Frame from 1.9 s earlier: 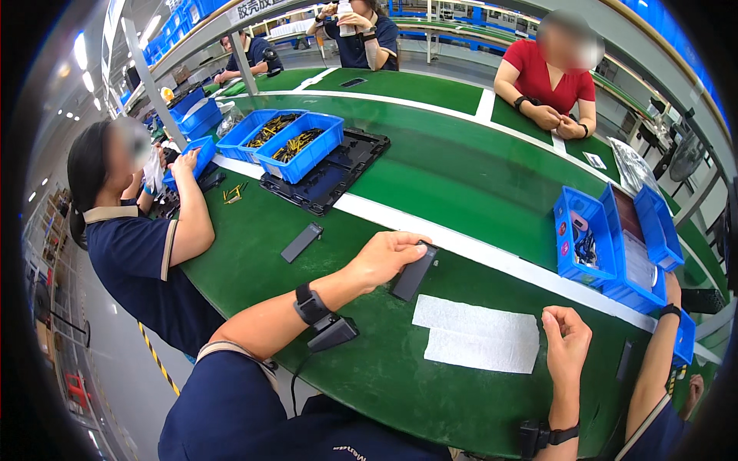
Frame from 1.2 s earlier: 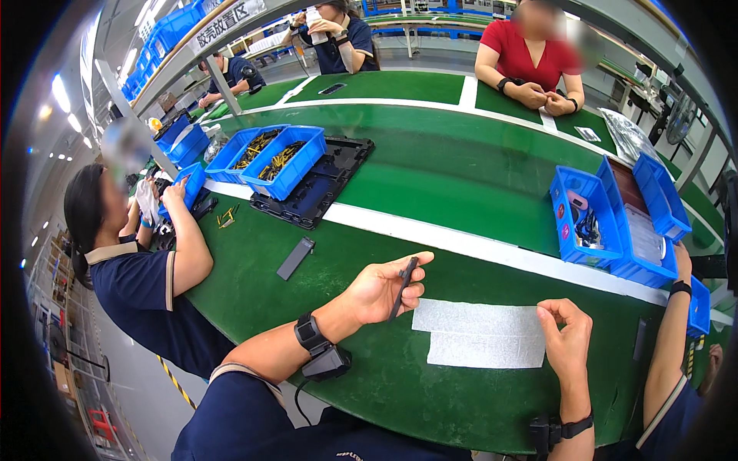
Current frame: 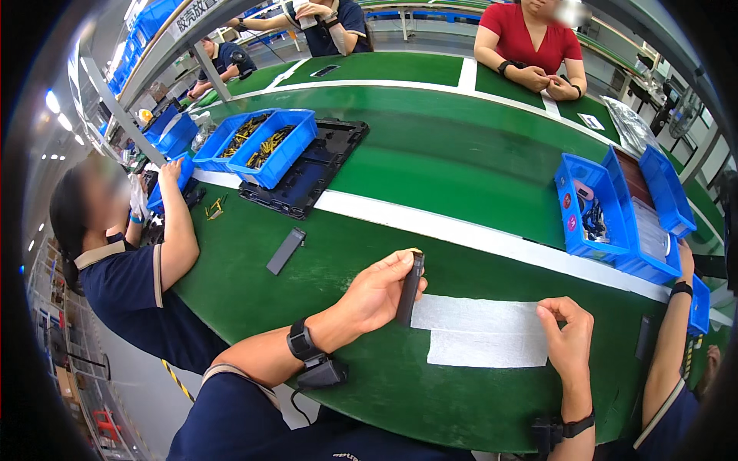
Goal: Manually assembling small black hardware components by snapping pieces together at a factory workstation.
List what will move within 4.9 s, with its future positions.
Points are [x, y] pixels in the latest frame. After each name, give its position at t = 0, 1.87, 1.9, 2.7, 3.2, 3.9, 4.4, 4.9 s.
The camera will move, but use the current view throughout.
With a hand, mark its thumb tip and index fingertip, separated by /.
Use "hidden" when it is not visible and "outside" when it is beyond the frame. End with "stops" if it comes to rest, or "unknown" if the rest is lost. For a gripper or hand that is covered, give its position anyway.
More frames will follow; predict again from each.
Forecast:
flat black rectangular component: [409, 288] [400, 289] [400, 288] [351, 262] stops
flat black rectangular component: [643, 337] [643, 337] [643, 337] [643, 337] [643, 337] [635, 328] [516, 300] [500, 310]
left hand: [410, 256]/[423, 256] [404, 260]/[420, 256] [403, 260]/[419, 256] [352, 250]/[355, 224] [345, 268]/[356, 220] [492, 336]/[501, 323] [507, 286]/[510, 276] [514, 286]/[519, 278]
right hand: [543, 309]/[544, 306] [543, 311]/[545, 308] [543, 311]/[545, 307] [538, 311]/[540, 308] [585, 287]/[589, 287] [633, 322]/[640, 325] [514, 300]/[521, 299] [537, 307]/[543, 307]

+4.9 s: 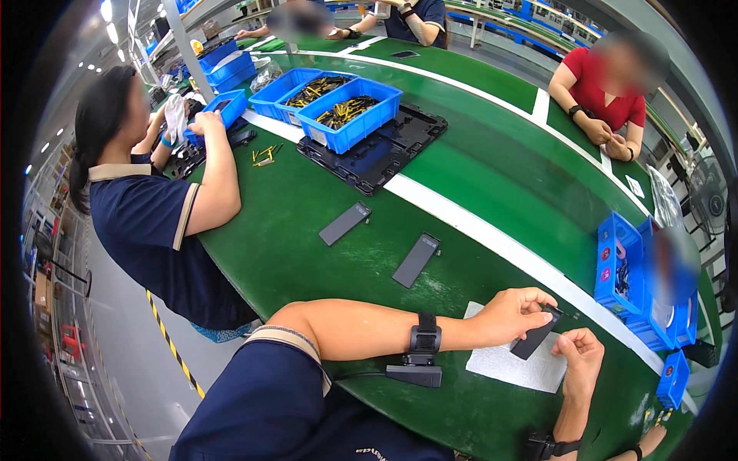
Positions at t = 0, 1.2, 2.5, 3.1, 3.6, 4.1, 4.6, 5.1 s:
flat black rectangular component: [535, 333] [535, 334] [544, 343] [548, 348] [552, 352] stops
left hand: [550, 315]/[553, 308] [552, 313]/[551, 313] [548, 326]/[546, 323] [546, 336]/[549, 330] [549, 337]/[551, 333] [547, 348]/[550, 340] [552, 348]/[556, 342] [553, 352]/[560, 342]
right hand: [560, 338]/[564, 340] [576, 336]/[578, 338] [564, 338]/[570, 334] [562, 346]/[565, 341] [565, 350]/[566, 345] stops

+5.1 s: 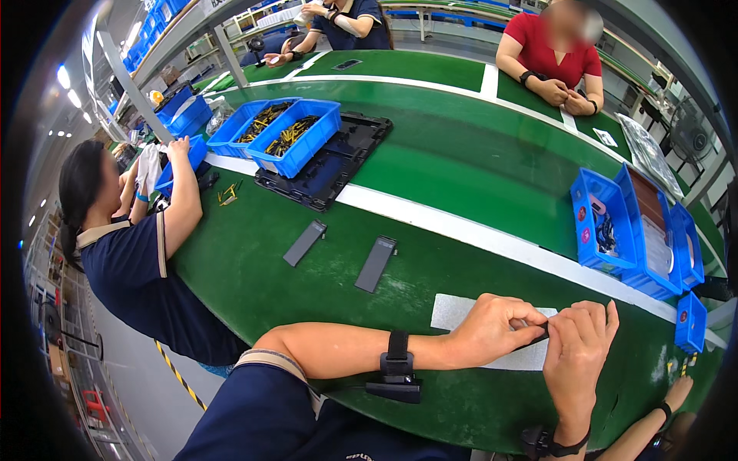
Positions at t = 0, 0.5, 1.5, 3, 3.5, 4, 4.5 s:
flat black rectangular component: [532, 337] [521, 333] [517, 316] [514, 322] [513, 330] stops
left hand: [539, 331]/[545, 319] [533, 314]/[538, 301] [523, 300]/[526, 285] [523, 298]/[524, 298] [527, 313]/[527, 307] stops
right hand: [557, 325]/[559, 325] [556, 317]/[560, 303] [531, 312]/[531, 310] [533, 312]/[543, 304] [546, 319]/[550, 312] [548, 327]/[547, 319] [548, 318]/[547, 308]

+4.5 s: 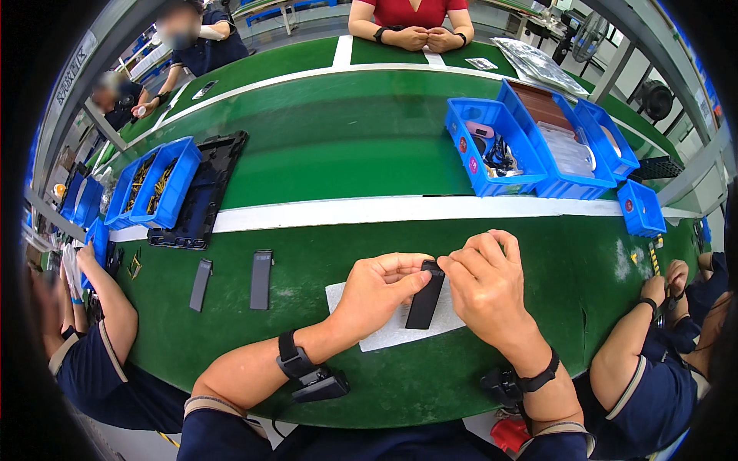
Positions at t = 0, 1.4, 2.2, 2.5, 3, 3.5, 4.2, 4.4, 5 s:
flat black rectangular component: [426, 296] [426, 306] [424, 311] [423, 304] [423, 303] [422, 300] [420, 283] stops
left hand: [427, 275]/[431, 263] [437, 290]/[437, 277] [436, 286]/[436, 273] [432, 285]/[431, 275] [428, 279]/[427, 269] [428, 280]/[427, 270] [414, 261]/[414, 246] [412, 256]/[416, 245] [414, 260]/[420, 249]
right hand: [456, 270]/[449, 261] [455, 279]/[453, 274] [452, 278]/[451, 279] [459, 275]/[452, 271] [455, 273]/[449, 263] [460, 274]/[452, 269] [474, 250]/[475, 240] [445, 272]/[444, 257] [438, 274]/[442, 251]

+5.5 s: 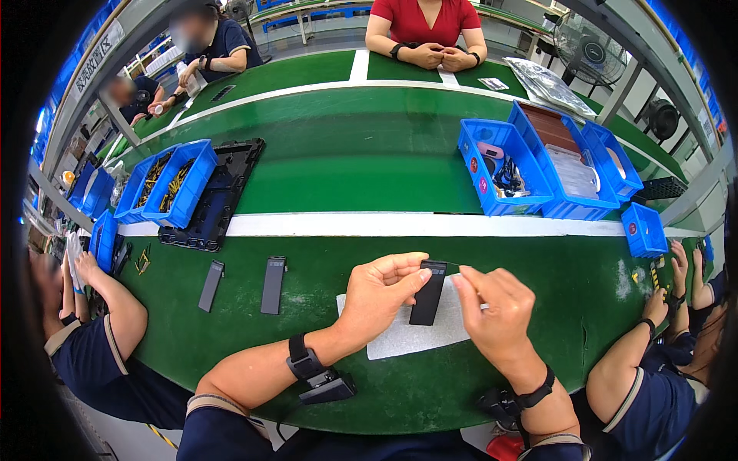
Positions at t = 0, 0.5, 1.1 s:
left hand: [425, 272]/[428, 262] [432, 281]/[433, 266] [439, 289]/[439, 273]

